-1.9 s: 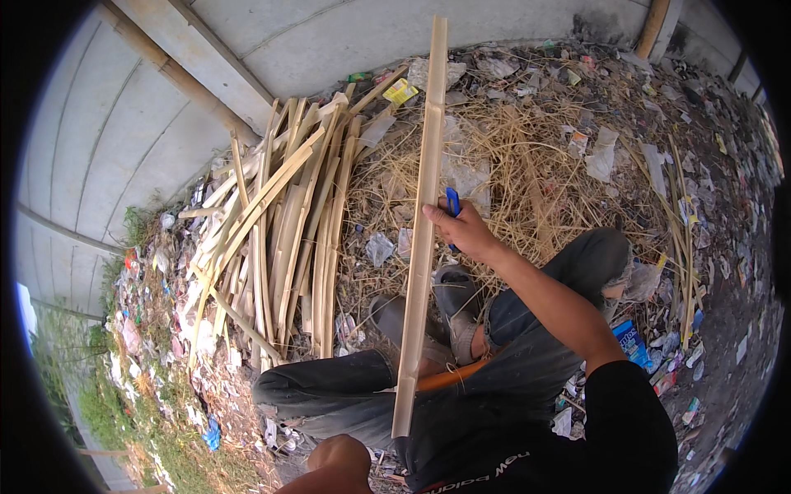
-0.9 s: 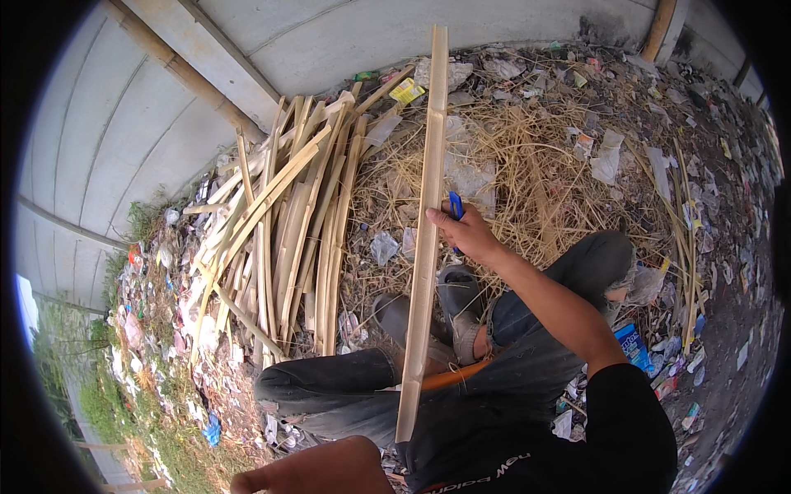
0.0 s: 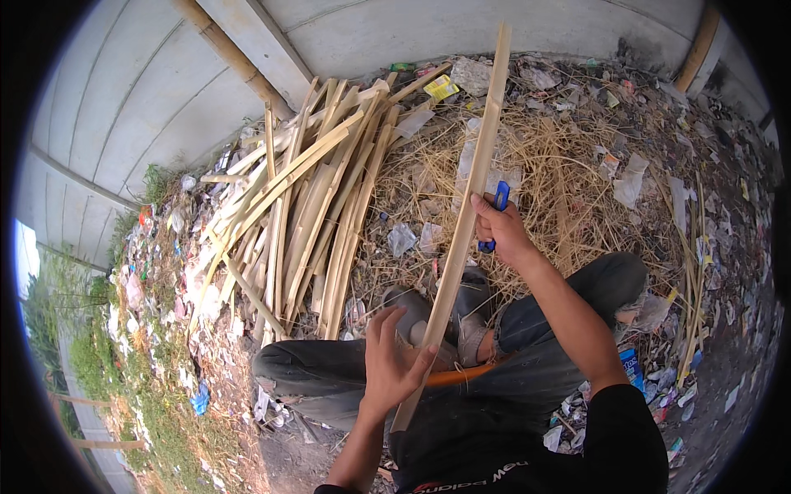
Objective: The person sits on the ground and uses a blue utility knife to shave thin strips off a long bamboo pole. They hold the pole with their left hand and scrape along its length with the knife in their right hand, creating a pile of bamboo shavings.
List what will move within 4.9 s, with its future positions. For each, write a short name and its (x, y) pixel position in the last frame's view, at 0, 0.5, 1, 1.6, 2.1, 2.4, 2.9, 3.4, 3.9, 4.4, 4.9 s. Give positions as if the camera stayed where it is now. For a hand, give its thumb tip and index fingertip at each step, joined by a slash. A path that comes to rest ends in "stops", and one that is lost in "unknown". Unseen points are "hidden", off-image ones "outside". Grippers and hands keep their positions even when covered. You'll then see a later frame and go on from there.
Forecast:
long split bamboo strip: (465, 232) (517, 211) (566, 252) (509, 289) (522, 287) (507, 297) (490, 296) (498, 300) (506, 292) (521, 262) (517, 259)
blue utility knife: (497, 210) (611, 220) (664, 307) (593, 317) (554, 312) (557, 316) (531, 296) (535, 287) (517, 302) (500, 314) (516, 307)
left hand: (424, 344)/(413, 315) (424, 376)/(426, 357) (428, 398)/(430, 376) (419, 420)/(414, 398) (413, 405)/(413, 382) (405, 402)/(405, 380) (391, 390)/(392, 368) (400, 381)/(406, 361) (411, 376)/(415, 358) (464, 335)/(464, 326) (477, 323)/(477, 316)
right hand: (475, 196)/(481, 212) (600, 209)/(592, 207) (674, 287)/(657, 276) (592, 297)/(582, 304) (547, 309)/(542, 318) (552, 315)/(547, 326) (525, 293)/(528, 299) (527, 283)/(531, 292) (511, 297)/(518, 306) (491, 315)/(506, 321) (498, 315)/(515, 324)

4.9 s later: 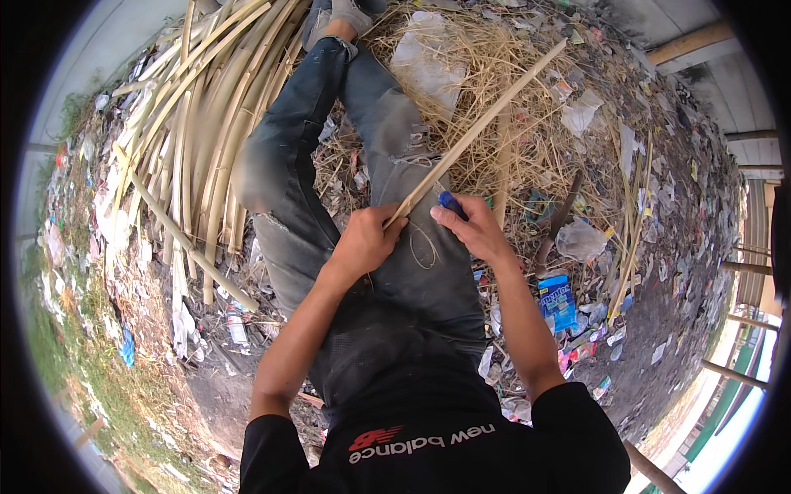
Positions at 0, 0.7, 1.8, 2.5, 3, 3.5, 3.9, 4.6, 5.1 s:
long split bamboo strip: (456, 151) (448, 150) (440, 164) (451, 164) (457, 155) (447, 137) (448, 155) (443, 165) (449, 157)
blue utility knife: (452, 205) (443, 209) (476, 150) (457, 174) (435, 191) (446, 183) (483, 142) (444, 184) (457, 172)
left hand: (404, 221)/(404, 214) (403, 218)/(407, 212) (354, 250)/(359, 240) (358, 243)/(361, 226) (379, 233)/(379, 223) (390, 218)/(394, 208) (356, 252)/(364, 227) (338, 263)/(348, 239) (362, 249)/(368, 226)
right hand: (431, 212)/(449, 226) (422, 219)/(437, 223) (476, 147)/(476, 166) (451, 168)/(460, 194) (423, 191)/(435, 208) (441, 178)/(448, 201) (479, 138)/(483, 163) (440, 178)/(449, 198) (454, 164)/(461, 188)

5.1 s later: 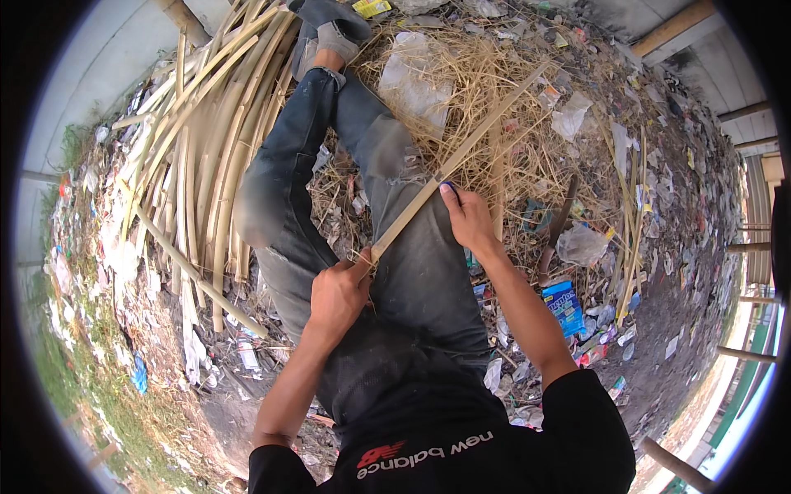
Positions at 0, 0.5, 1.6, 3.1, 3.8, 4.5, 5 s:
long split bamboo strip: (440, 177) (452, 159) (432, 175) (423, 135) (394, 69) (307, 147) (371, 230)
blue utility knife: (450, 190) (424, 219) (472, 142) (438, 200) (439, 179) (469, 217) (478, 169)
left hand: (363, 272)/(367, 250) (386, 245)/(386, 233) (349, 269)/(340, 287) (388, 237)/(386, 250) (306, 185)/(327, 166) (281, 164)/(254, 126) (342, 253)/(343, 239)
right hand: (447, 183)/(456, 206) (417, 215)/(433, 232) (468, 138)/(470, 164) (419, 201)/(436, 216) (401, 183)/(409, 180) (447, 225)/(442, 205) (472, 172)/(472, 156)

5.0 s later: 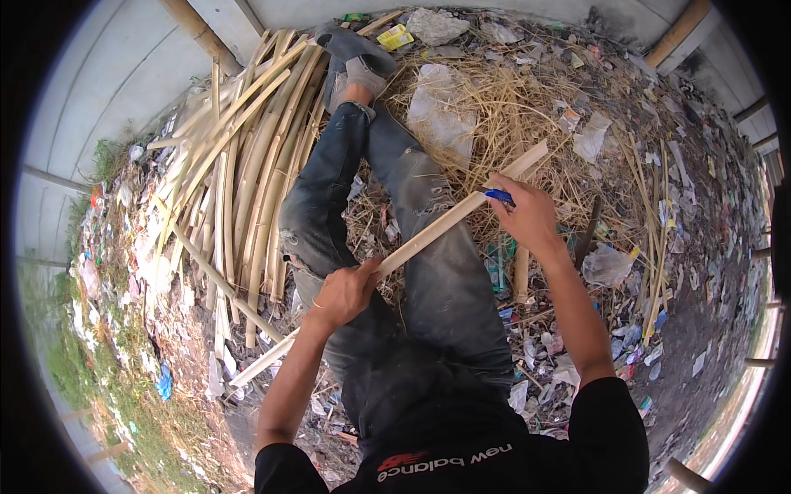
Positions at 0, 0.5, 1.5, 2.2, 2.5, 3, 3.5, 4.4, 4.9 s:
long split bamboo strip: (402, 256) (420, 254) (405, 272) (391, 278) (379, 289) (370, 293) stops
blue utility knife: (501, 196) (450, 243) (485, 210) (496, 205) (494, 205) (487, 208) (494, 204) (487, 221) (503, 206)
left hand: (375, 277)/(375, 265) (429, 254)/(422, 237) (406, 274)/(407, 256) (384, 292)/(389, 273) (371, 301)/(374, 283) (356, 309)/(360, 289) (352, 310)/(357, 291) (345, 309)/(355, 286) (345, 311)/(357, 288)
right hand: (495, 200)/(494, 185) (447, 246)/(461, 249) (477, 214)/(488, 226) (482, 211)/(495, 223) (488, 208)/(500, 222) (486, 207)/(491, 222) (483, 210)/(491, 225) (485, 212)/(495, 230) (488, 211)/(496, 230)

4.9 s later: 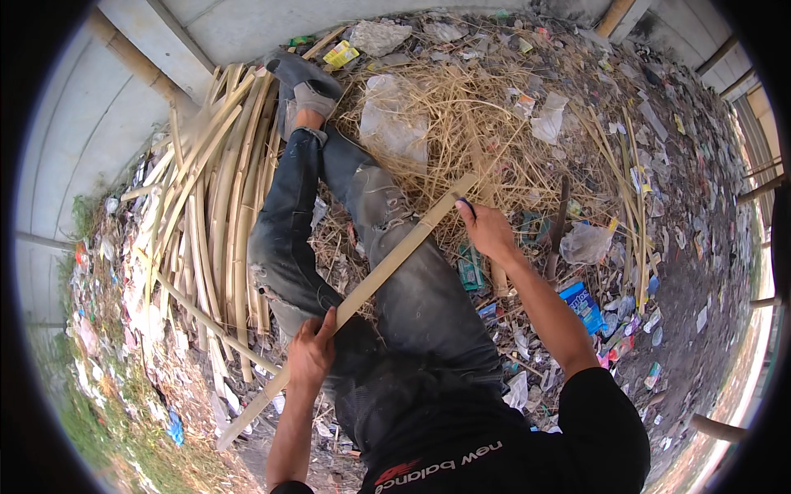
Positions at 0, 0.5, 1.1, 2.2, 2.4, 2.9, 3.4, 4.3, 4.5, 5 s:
long split bamboo strip: (346, 309) (342, 307) (335, 306) (330, 305) (330, 304) (329, 308) (356, 295) (343, 304) (352, 299) (348, 305)
blue utility knife: (465, 205) (447, 221) (455, 191) (476, 195) (465, 200) (430, 220) (409, 237) (436, 219) (420, 232) (453, 197)
left hand: (326, 333)/(333, 309) (325, 330)/(329, 309) (325, 319)/(321, 320) (313, 328)/(302, 338) (322, 333)/(302, 331) (332, 327)/(306, 330) (360, 312)/(336, 320) (351, 320)/(326, 329) (360, 311)/(337, 331) (360, 314)/(340, 331)
right hand: (450, 214)/(463, 230) (447, 215)/(463, 229) (443, 195)/(454, 209) (469, 194)/(472, 201) (464, 201)/(466, 202) (429, 218)/(437, 230) (412, 235)/(419, 246) (430, 221)/(437, 235) (418, 233)/(427, 242) (450, 195)/(455, 210)

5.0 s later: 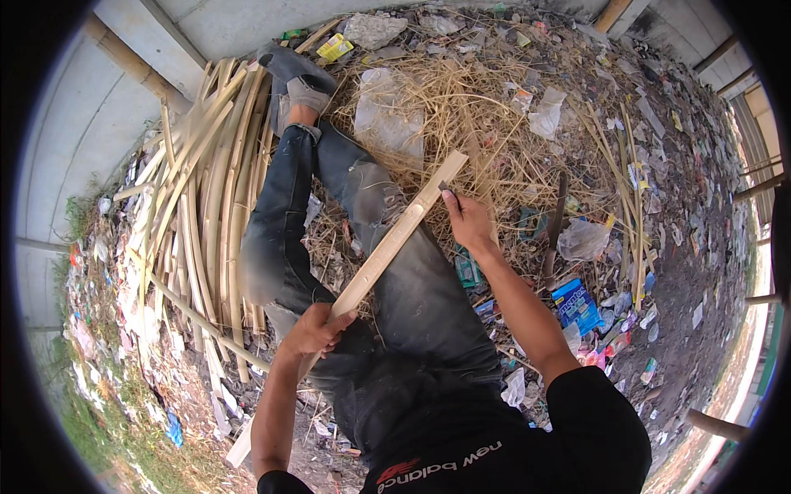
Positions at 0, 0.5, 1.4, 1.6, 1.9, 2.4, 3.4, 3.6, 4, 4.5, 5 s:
long split bamboo strip: (345, 305) (355, 293) (364, 287) (360, 291) (363, 288) (363, 297) (364, 292) (364, 293) (363, 290) (361, 284) (361, 277)
blue utility knife: (450, 193) (431, 218) (439, 195) (437, 175) (406, 234) (438, 213) (634, 238) (492, 220) (454, 217) (440, 217) (443, 198)
left hand: (357, 314)/(337, 331) (367, 293)/(353, 313) (363, 274)/(358, 304) (360, 279)/(355, 308) (364, 274)/(359, 303) (380, 269)/(370, 297) (308, 364)/(298, 343) (297, 373)/(284, 353) (287, 377)/(281, 374) (301, 362)/(284, 365) (302, 352)/(285, 355)
right hand: (447, 191)/(452, 207) (427, 217)/(430, 225) (429, 190)/(439, 208) (432, 175)/(443, 195) (406, 223)/(418, 232) (419, 194)/(423, 208) (687, 249)/(670, 245) (488, 196)/(476, 202) (444, 215)/(449, 224) (431, 219)/(439, 230) (438, 195)/(445, 210)

